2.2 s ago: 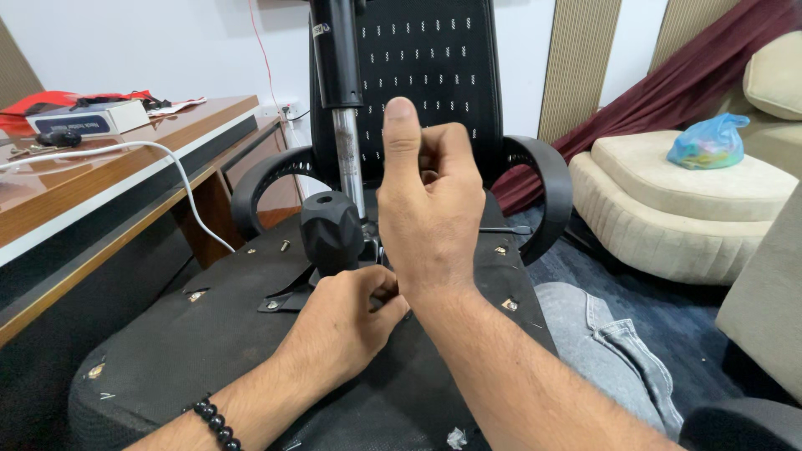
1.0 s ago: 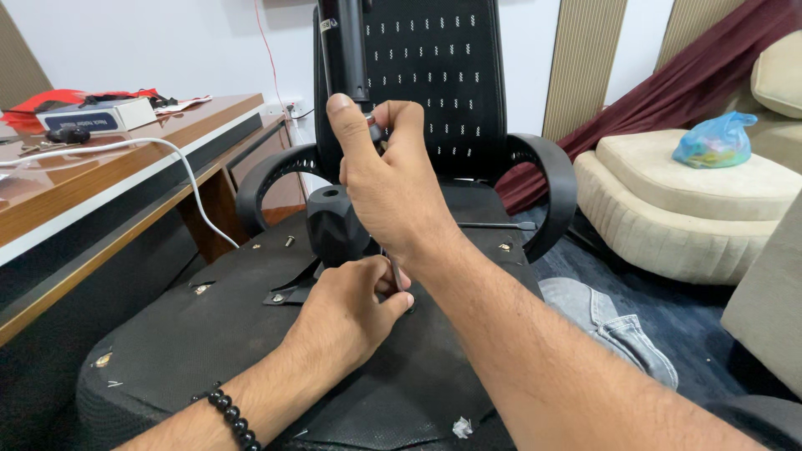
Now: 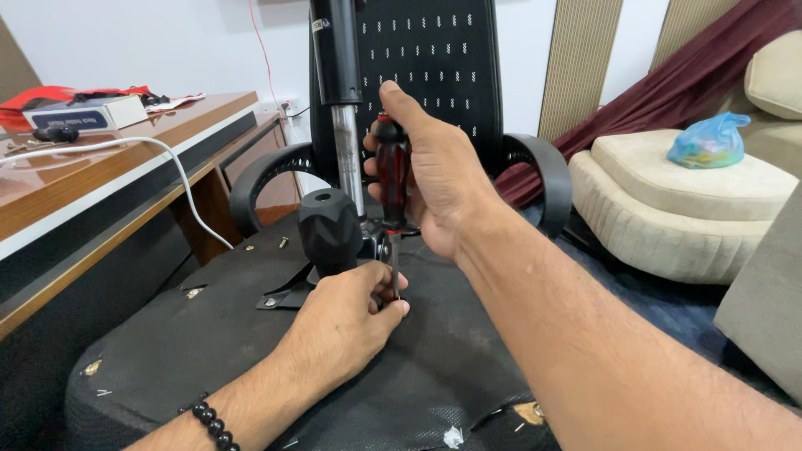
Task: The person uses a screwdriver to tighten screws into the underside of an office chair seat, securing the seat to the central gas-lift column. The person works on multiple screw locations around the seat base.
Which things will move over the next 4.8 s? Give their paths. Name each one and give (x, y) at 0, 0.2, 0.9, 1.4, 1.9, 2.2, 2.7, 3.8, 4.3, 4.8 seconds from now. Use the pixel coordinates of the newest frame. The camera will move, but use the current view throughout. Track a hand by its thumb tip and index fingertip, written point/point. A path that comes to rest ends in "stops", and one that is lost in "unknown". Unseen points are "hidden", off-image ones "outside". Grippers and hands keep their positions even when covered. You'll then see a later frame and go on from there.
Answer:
screwdriver with red and black handle: (392, 208) (393, 205) (383, 211) (378, 215) (358, 197) (379, 212) (372, 204) (390, 208) (387, 216) (357, 200)
left hand: (406, 305)/(397, 289) (404, 306)/(400, 286) (404, 305)/(394, 299) (399, 301)/(391, 295) (399, 290)/(387, 300) (407, 289)/(389, 309) (408, 295)/(390, 307) (401, 305)/(395, 294) (400, 304)/(394, 298) (396, 305)/(382, 301)
right hand: (387, 88)/(372, 137) (395, 92)/(372, 133) (360, 98)/(363, 143) (371, 96)/(356, 111) (387, 85)/(348, 166) (357, 89)/(356, 138) (374, 84)/(348, 156) (400, 90)/(376, 162) (384, 92)/(381, 155) (364, 94)/(336, 184)

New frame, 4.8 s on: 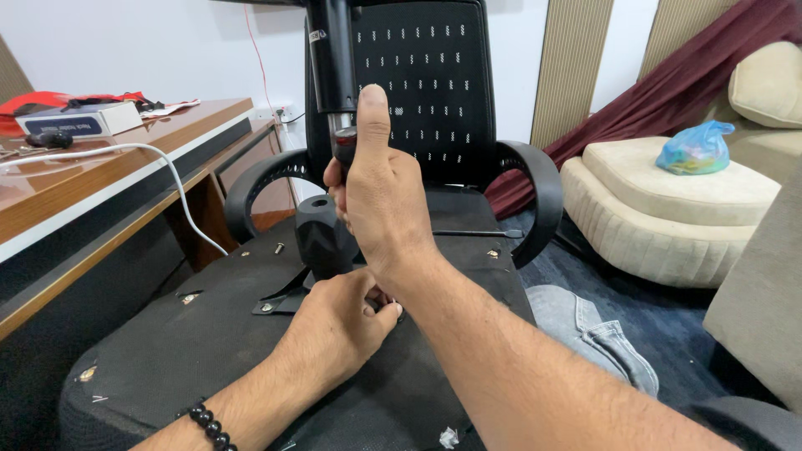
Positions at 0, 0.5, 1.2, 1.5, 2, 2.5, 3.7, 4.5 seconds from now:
screwdriver with red and black handle: (357, 207) (376, 217) (374, 212) (373, 212) (370, 204) (368, 214) (376, 213) (361, 213)
right hand: (365, 106)/(336, 191) (366, 114)/(358, 170) (380, 109)/(354, 164) (384, 111)/(357, 161) (386, 113)/(345, 184) (362, 104)/(335, 167) (337, 114)/(342, 156) (347, 107)/(325, 182)

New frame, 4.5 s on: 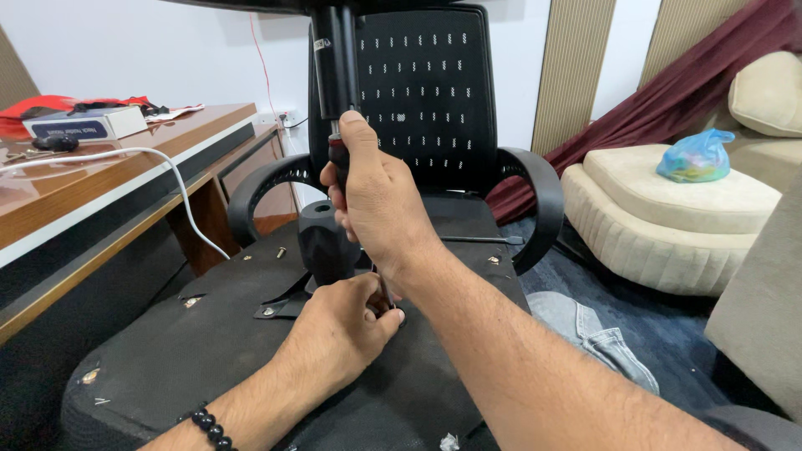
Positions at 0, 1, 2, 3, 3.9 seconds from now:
screwdriver with red and black handle: (363, 220) (381, 223) (373, 226) (380, 228) (382, 223)
right hand: (352, 117)/(329, 189) (375, 115)/(373, 192) (357, 118)/(358, 191) (369, 113)/(359, 164) (390, 104)/(376, 171)

